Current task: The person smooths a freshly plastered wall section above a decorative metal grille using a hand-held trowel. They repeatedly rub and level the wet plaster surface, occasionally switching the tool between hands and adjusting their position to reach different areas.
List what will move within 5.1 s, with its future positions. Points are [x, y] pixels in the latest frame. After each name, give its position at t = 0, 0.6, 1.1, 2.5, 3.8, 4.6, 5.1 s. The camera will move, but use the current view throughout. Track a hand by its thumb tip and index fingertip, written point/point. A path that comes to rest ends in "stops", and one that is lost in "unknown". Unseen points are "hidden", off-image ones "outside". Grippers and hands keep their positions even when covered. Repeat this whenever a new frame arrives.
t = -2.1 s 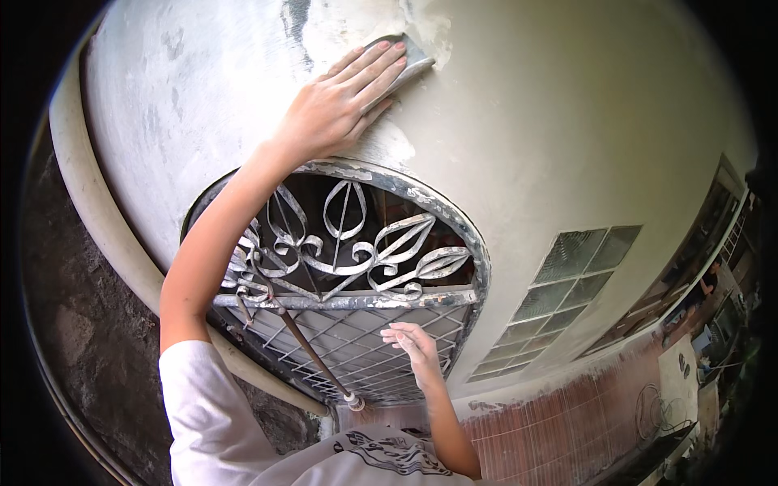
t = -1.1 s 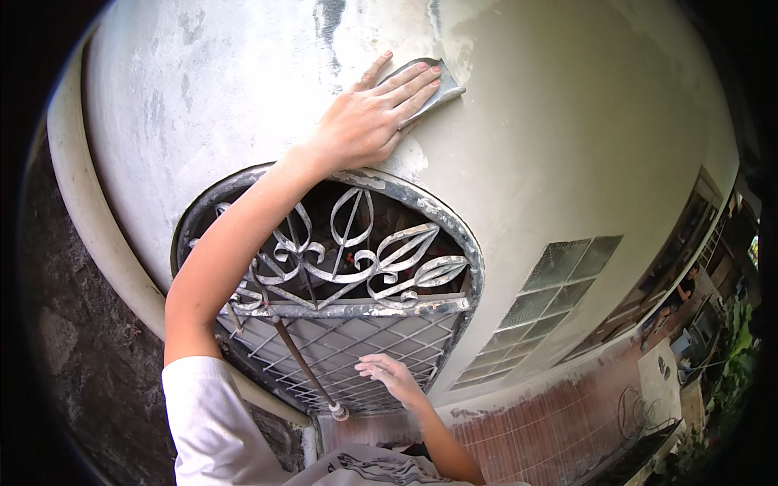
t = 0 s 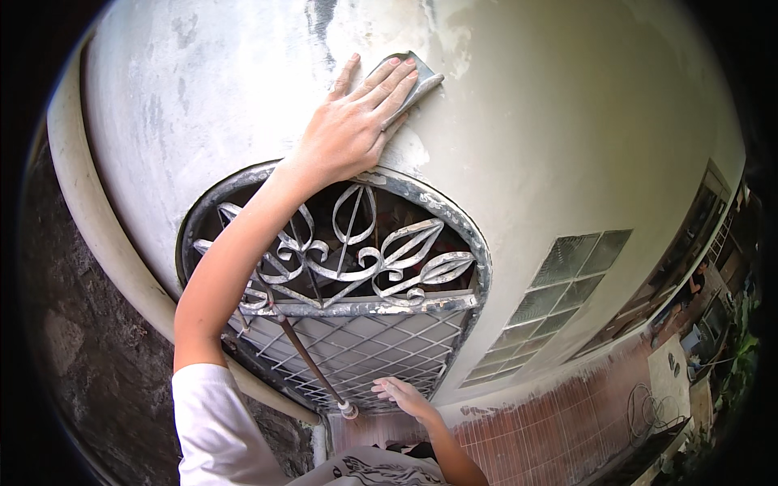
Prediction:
gray folded sandpaper: [407, 83] [431, 156] [435, 355] [447, 359] [470, 330] [426, 332] [415, 293]
left hand: [395, 116]/[419, 73] [421, 195]/[447, 153] [429, 354]/[429, 345] [440, 335]/[442, 314] [445, 319]/[457, 312] [430, 335]/[433, 338] [406, 305]/[409, 278]
right hand: [384, 382]/[375, 381] [372, 392]/[360, 389] [440, 384]/[436, 370] [433, 372]/[428, 356] [491, 319]/[479, 315] [448, 346]/[430, 325] [492, 274]/[444, 254]

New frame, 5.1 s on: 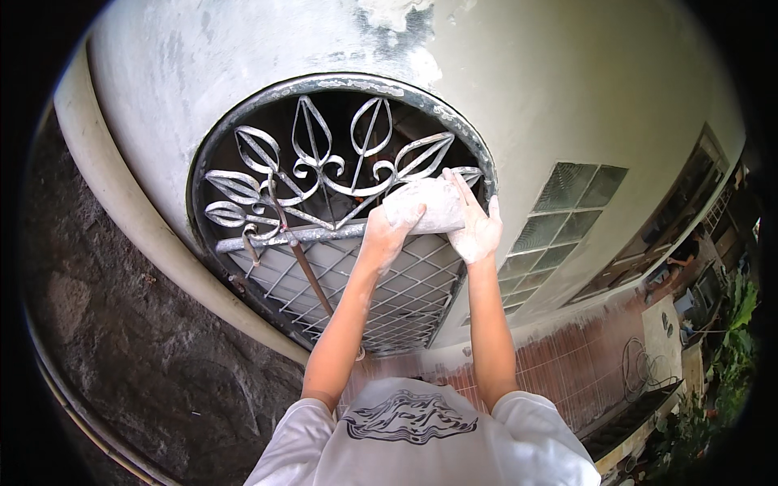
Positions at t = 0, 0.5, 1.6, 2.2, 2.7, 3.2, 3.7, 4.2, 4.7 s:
gray folded sandpaper: [428, 205] [439, 173] [393, 35] outside hidden hidden hidden hidden hidden
left hand: [423, 209]/[423, 188] [415, 126]/[414, 110] [309, 34]/[323, 1] [273, 66]/[285, 31] [255, 78]/[261, 44] [258, 81]/[264, 44] [254, 81]/[259, 45] [268, 78]/[252, 45] [270, 75]/[254, 38]
right hand: [498, 192]/[452, 172] [465, 157]/[444, 152] [387, 67]/[364, 38] outside unknown

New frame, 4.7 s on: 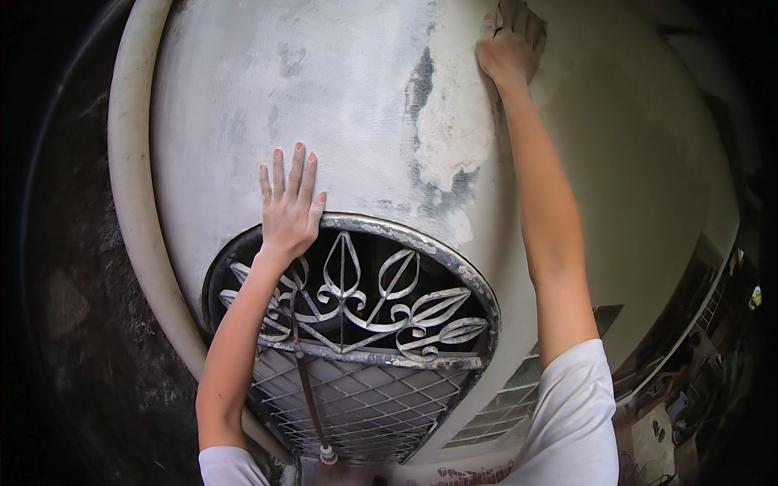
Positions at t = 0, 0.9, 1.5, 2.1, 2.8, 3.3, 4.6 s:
gray folded sandpaper: [517, 22] [533, 83] [477, 117] [412, 161] [376, 184] [308, 141] [212, 237]
left hand: [317, 194]/[311, 152] [345, 110]/[362, 79] [309, 125]/[318, 91] [251, 149]/[252, 117] [219, 209]/[211, 181] [214, 217]/[202, 190] [265, 343]/[251, 329]
right hand: [493, 17]/outside [505, 89]/[523, 58] [454, 49]/[477, 18] [390, 197]/[382, 159] [368, 222]/[352, 190] [290, 178]/[280, 143] [224, 263]/[195, 248]

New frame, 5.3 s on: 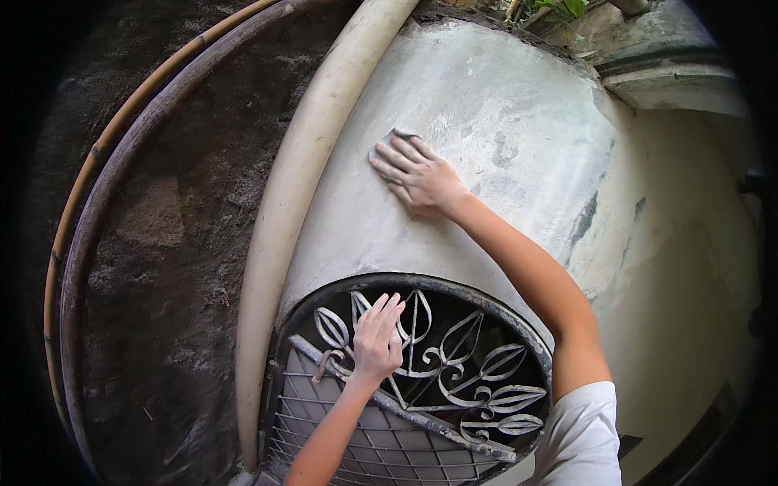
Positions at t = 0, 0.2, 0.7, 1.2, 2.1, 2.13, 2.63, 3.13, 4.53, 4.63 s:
gray folded sandpaper: [395, 151] [374, 172] [370, 78] [462, 78] [546, 191] [546, 204] [511, 407] outside outside outside
left hand: [392, 330]/[398, 303] [428, 290]/[425, 256] [432, 286]/[445, 263] [431, 281]/[442, 260] [430, 260]/[430, 226] [441, 259]/[442, 225] [587, 278]/[605, 249] [581, 307]/[597, 276] [641, 243]/[652, 217] [642, 240]/[653, 212]
right hand: [388, 184]/[372, 157] [381, 203]/[358, 187] [357, 106]/[348, 92] [454, 103]/[441, 79] [542, 222]/[531, 197] [560, 218]/[554, 193] [494, 429]/[499, 403] outside outside outside

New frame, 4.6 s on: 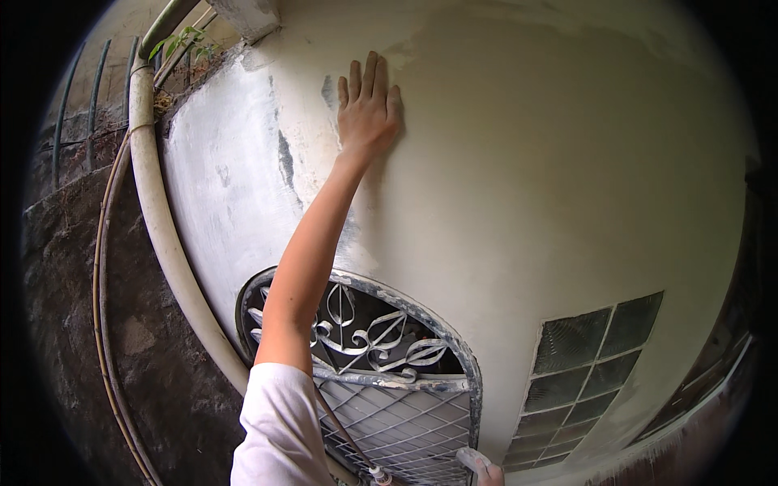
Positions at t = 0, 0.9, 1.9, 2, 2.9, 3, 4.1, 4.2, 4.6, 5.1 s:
gray folded sandpaper: [473, 460] [497, 445] [419, 68] [441, 19] [418, 56] outside [407, 93] [402, 130] outside [432, 43]
left hand: [398, 92]/[385, 59] [458, 82]/[448, 45] [335, 146]/[353, 118] stops
right hand: [478, 460]/[474, 460] [498, 445]/[495, 440] [406, 100]/[407, 62] [415, 48]/[426, 17] [415, 87]/[403, 54] [423, 23]/outside [414, 121]/[393, 92] [413, 153]/[387, 128] [459, 7]/outside [430, 71]/[414, 42]

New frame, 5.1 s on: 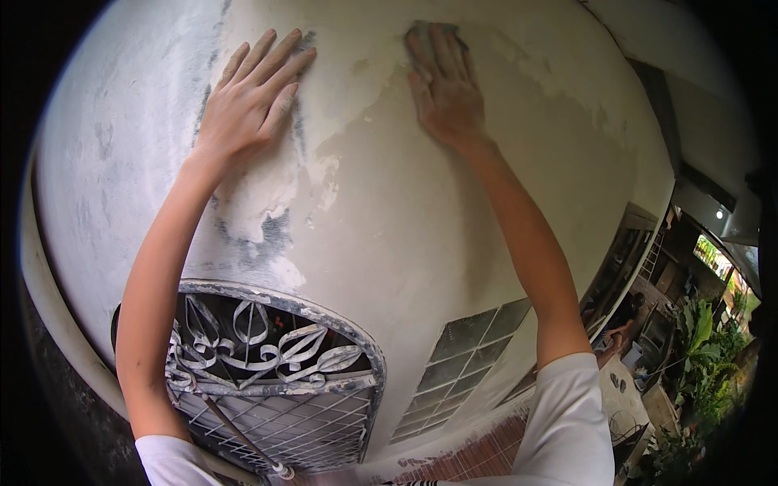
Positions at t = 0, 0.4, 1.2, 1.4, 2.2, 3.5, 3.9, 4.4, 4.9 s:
gray folded sandpaper: [436, 49] [394, 86] [440, 306] [478, 254] [455, 19] [439, 54] [469, 6] [477, 19] [444, 192]
left hand: [285, 83]/[310, 50] [318, 66]/[335, 28] [487, 48]/[489, 17] [472, 82]/[478, 47] [343, 228]/[346, 180] [355, 229]/[364, 183] [356, 233]/[367, 187] [354, 236]/[371, 194] [390, 165]/[403, 122]
right hand: [416, 74]/[417, 36] [375, 125]/[367, 86] [432, 339]/[434, 306] [457, 277]/[466, 242] [422, 29]/[436, 0] [409, 72]/[425, 38] [435, 13]/outside [440, 23]/[462, 3] [421, 212]/[432, 179]

